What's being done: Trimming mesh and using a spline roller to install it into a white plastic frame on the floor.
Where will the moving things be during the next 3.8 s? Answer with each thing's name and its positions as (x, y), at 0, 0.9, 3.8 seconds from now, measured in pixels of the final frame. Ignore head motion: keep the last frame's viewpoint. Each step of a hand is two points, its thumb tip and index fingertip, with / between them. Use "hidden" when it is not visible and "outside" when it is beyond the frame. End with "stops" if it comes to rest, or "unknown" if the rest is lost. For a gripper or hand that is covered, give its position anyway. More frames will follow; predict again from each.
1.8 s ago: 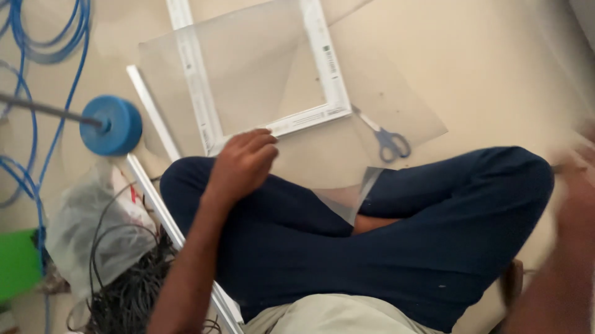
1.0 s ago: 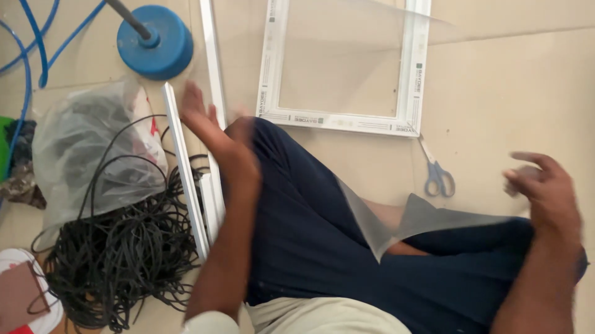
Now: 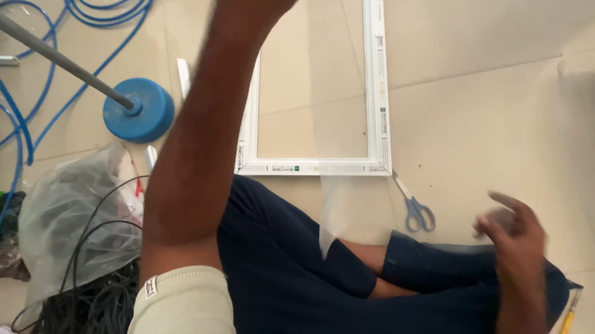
translucent grey mesh sheet: (418, 130) (354, 85) (367, 149)
white plastic window frame: (312, 70) (312, 70) (373, 141)
right hand: (479, 218)/(492, 197) (435, 155)/(440, 142) (377, 193)/(361, 182)

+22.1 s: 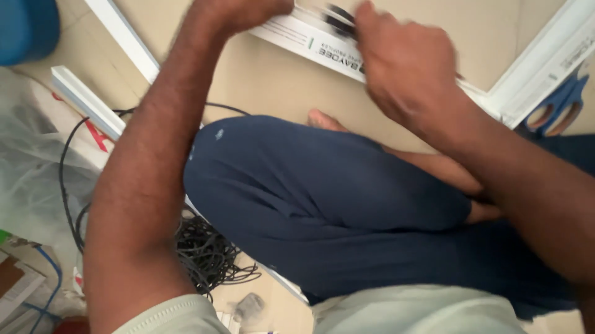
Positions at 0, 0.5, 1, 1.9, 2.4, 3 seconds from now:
white plastic window frame: hidden hidden (460, 11) (454, 19) outside outside
black spline roller: (347, 25) (324, 12) (322, 2) (475, 72) (494, 79) (455, 80)
right hand: (365, 42)/(369, 16) (336, 37)/(334, 2) (344, 19)/outside (496, 88)/(497, 71) (517, 90)/(527, 74) (465, 89)/(473, 64)

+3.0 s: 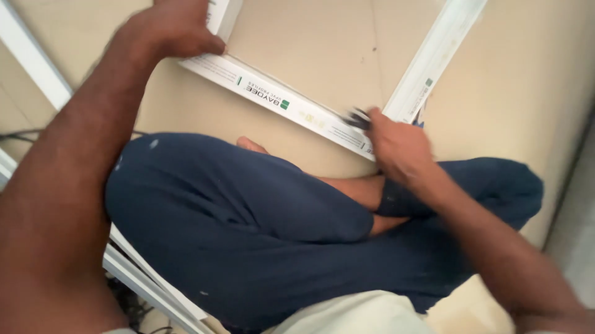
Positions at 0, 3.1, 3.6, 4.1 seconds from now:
white plastic window frame: (335, 28) (91, 262) stops
black rubber spline cord: hidden outside outside (181, 151)
left hand: (220, 48)/(205, 24) outside outside (357, 203)/(368, 190)

